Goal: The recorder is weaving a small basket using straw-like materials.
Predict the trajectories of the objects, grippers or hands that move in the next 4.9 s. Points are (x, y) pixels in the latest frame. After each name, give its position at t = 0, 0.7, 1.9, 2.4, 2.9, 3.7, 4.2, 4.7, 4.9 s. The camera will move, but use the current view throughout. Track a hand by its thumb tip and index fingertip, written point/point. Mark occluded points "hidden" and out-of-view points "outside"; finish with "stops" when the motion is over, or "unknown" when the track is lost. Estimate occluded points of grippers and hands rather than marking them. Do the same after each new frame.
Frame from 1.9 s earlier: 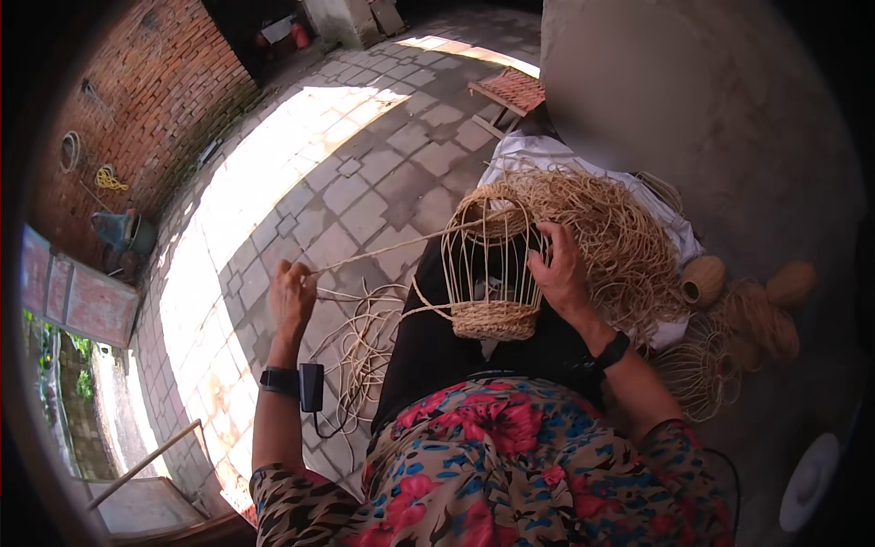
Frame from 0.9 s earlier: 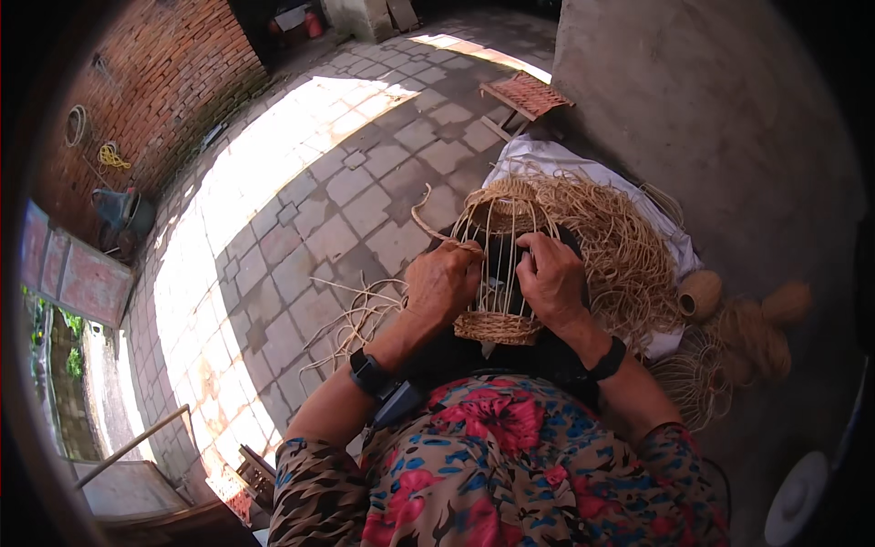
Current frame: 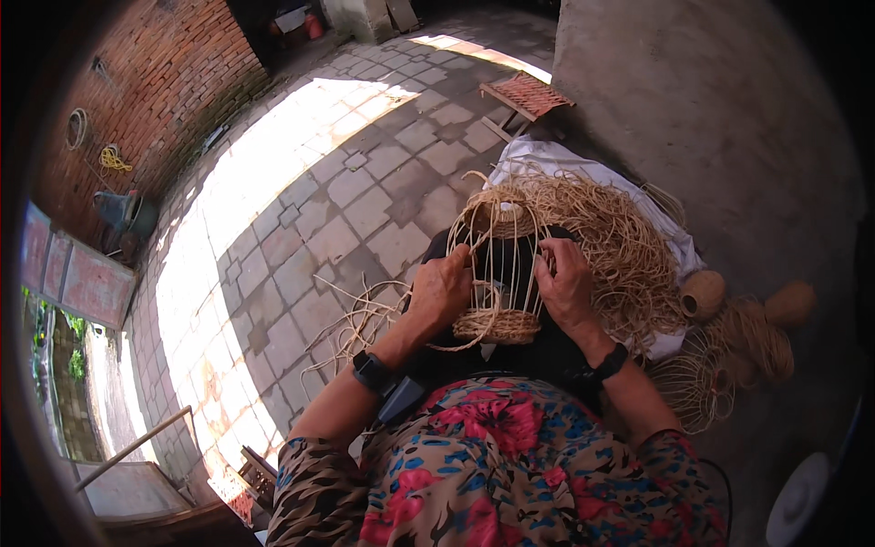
twisted straw weaving cord: (458, 347) (363, 294) (365, 320) (410, 305) (427, 235) (470, 237) (467, 226) (466, 222) (460, 212)
left hand: (467, 271)/(463, 263) (213, 302)/(208, 291) (251, 334)/(246, 339) (441, 307)/(442, 324) (473, 272)/(472, 258) (470, 253)/(459, 228) (500, 258)/(510, 231) (488, 258)/(492, 221) (488, 272)/(473, 231)
right hand: (541, 258)/(545, 246) (536, 257)/(544, 228) (530, 268)/(539, 236) (541, 269)/(548, 234) (541, 270)/(549, 238) (542, 270)/(547, 245) (517, 242)/(530, 216) (518, 237)/(522, 217) (520, 240)/(524, 221)

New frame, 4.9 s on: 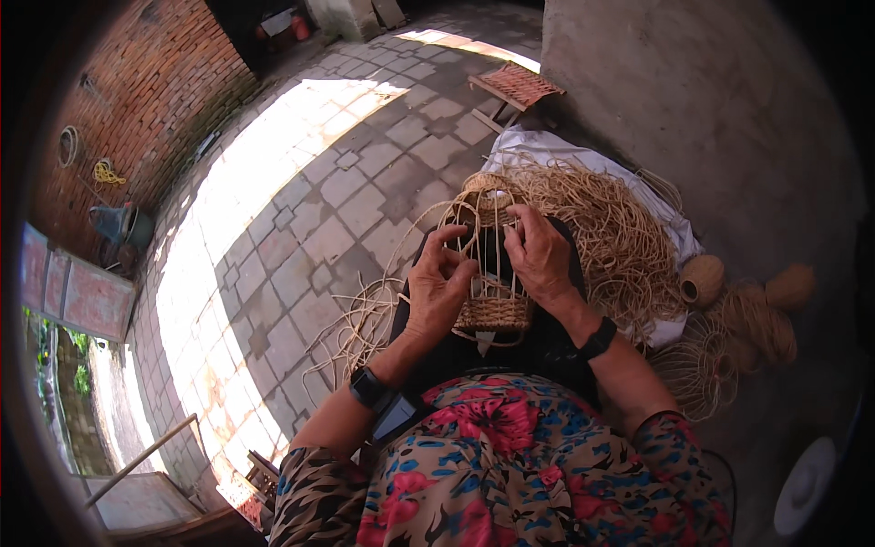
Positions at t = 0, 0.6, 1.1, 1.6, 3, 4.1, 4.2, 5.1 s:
twisted straw weaving cord: (448, 208) (436, 292) (490, 240) (432, 267) (440, 250) (404, 278) (405, 277) (376, 312)
left hand: (480, 267)/(462, 226) (419, 279)/(428, 281) (472, 251)/(472, 241) (391, 294)/(385, 299) (408, 264)/(401, 247) (295, 309)/(292, 306) (310, 298)/(310, 292) (263, 338)/(267, 340)
right hand: (511, 233)/(514, 214) (530, 246)/(530, 218) (535, 249)/(535, 223) (541, 246)/(537, 224) (531, 258)/(536, 235) (526, 259)/(531, 237) (526, 260)/(532, 238) (502, 288)/(489, 282)

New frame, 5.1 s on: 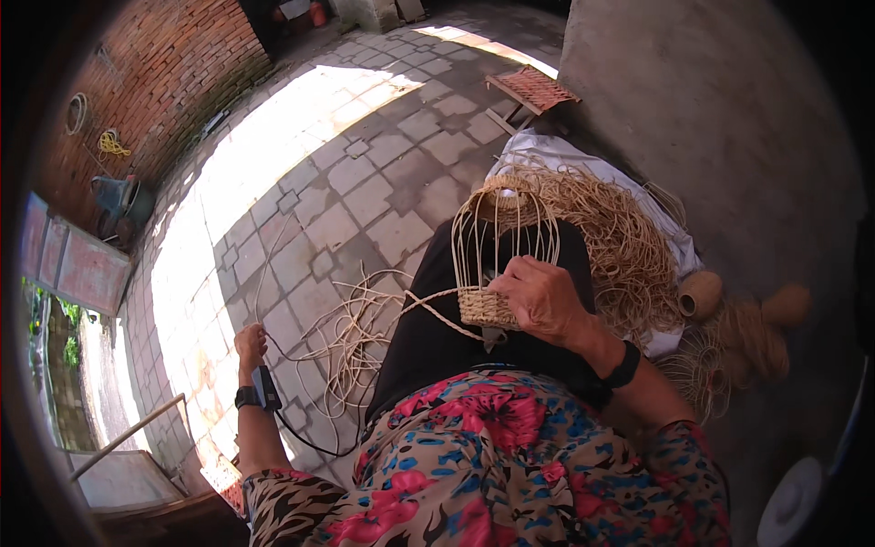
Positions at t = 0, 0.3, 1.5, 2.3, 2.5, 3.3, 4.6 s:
small woven straw basket with open ribs: (503, 252) (484, 267) (503, 255) (494, 256) (502, 256) stops
twisted straw weaving cord: (376, 304) (405, 272) (444, 327) (356, 281) (397, 287) (401, 291) (453, 225)
left hand: (259, 322)/(262, 325) (392, 258)/(392, 265) (469, 259)/(469, 255) (245, 274)/(240, 260) (263, 274)/(255, 255) (296, 277)/(291, 263) (476, 246)/(480, 246)
right hand: (515, 286)/(503, 278) (501, 240)/(498, 218) (545, 250)/(552, 233) (540, 255)/(549, 228) (546, 253)/(550, 231) (547, 256)/(543, 248) (545, 257)/(538, 255)

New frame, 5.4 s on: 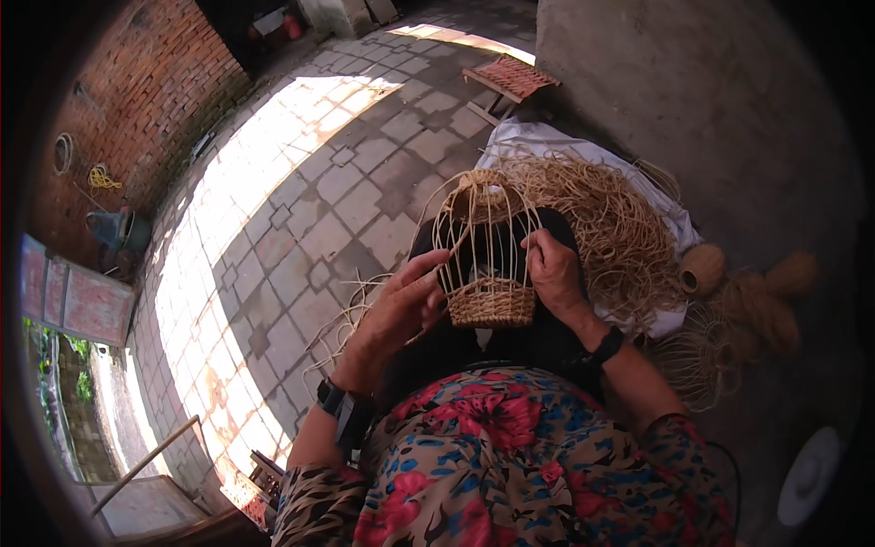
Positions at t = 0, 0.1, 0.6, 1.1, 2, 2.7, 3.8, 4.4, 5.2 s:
twisted straw weaving cord: (448, 252) (431, 254) (406, 233) (489, 243) (394, 266) (419, 241) (437, 290) (423, 247) (428, 219)
left hand: (428, 277)/(440, 253) (422, 282)/(433, 267) (412, 267)/(421, 268) (465, 250)/(468, 241) (317, 332)/(319, 327) (473, 303)/(464, 288) (431, 271)/(430, 282) (452, 270)/(438, 264) (465, 264)/(471, 238)
right hand: (535, 247)/(529, 247) (533, 248)/(529, 245) (508, 229)/(519, 207) (528, 249)/(536, 238) (525, 247)/(535, 233) (512, 240)/(516, 222) (540, 253)/(540, 247) (539, 252)/(536, 251) (532, 247)/(538, 230)

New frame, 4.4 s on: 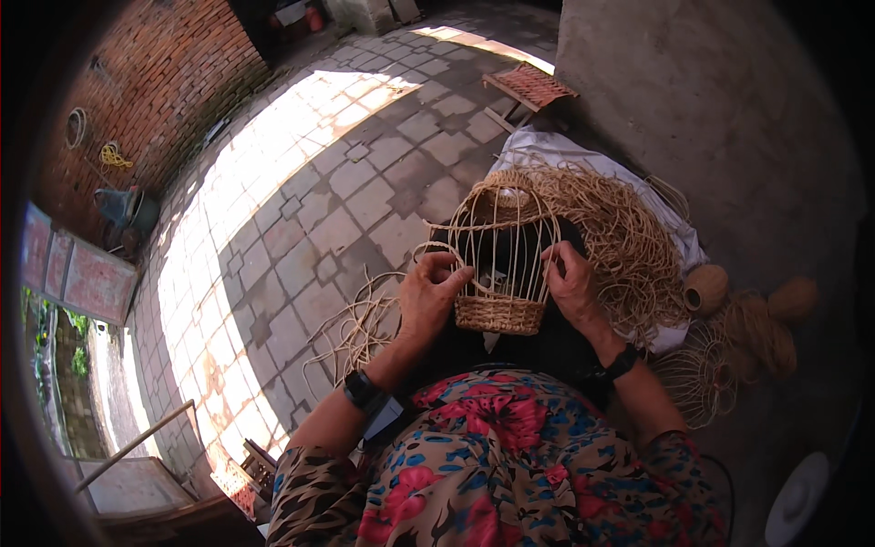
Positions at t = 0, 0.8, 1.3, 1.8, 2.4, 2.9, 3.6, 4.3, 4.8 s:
twisted straw weaving cord: (437, 246) (446, 219) (426, 238) (381, 276) (415, 302) (459, 205) (442, 374) (483, 249) (372, 260)
left hand: (466, 271)/(451, 264) (479, 266)/(487, 241) (392, 279)/(394, 260) (265, 308)/(271, 308) (416, 259)/(424, 254) (481, 258)/(480, 253) (473, 265)/(473, 255) (457, 265)/(458, 244) (268, 284)/(263, 284)
right hand: (551, 260)/(548, 258) (545, 254)/(552, 238) (538, 254)/(537, 229) (541, 257)/(545, 238) (538, 258)/(539, 249) (525, 252)/(530, 227) (535, 253)/(539, 233) stops

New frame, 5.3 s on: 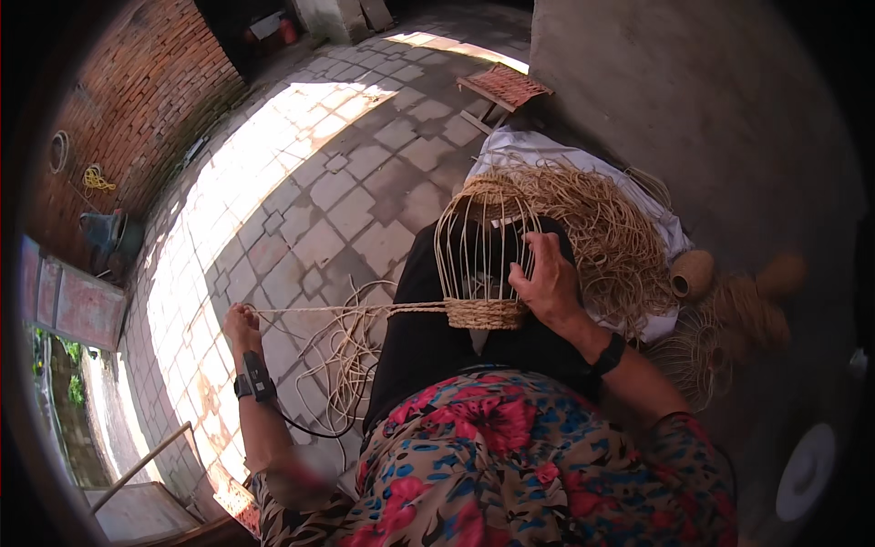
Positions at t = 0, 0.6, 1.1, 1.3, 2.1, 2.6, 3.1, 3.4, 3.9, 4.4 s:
twisted straw weaving cord: (349, 308) (351, 255) (306, 287) (395, 249) (432, 250) (487, 260) (381, 282) (444, 243) (428, 258) (342, 324)
left hand: (247, 299)/(245, 297) (313, 249)/(314, 245) (373, 254)/(377, 247) (460, 254)/(458, 249) (452, 263)/(453, 255) (465, 272)/(460, 255) (299, 319)/(295, 299) (417, 282)/(419, 268) (442, 297)/(438, 295) (248, 362)/(239, 346)
right hand: (520, 267)/(532, 239) (518, 248)/(532, 235) (516, 249)/(529, 237) (518, 251)/(531, 237) (518, 245)/(528, 222) (529, 249)/(537, 229) (528, 247)/(537, 228) (538, 253)/(539, 233) (500, 248)/(512, 229) (533, 252)/(543, 242)

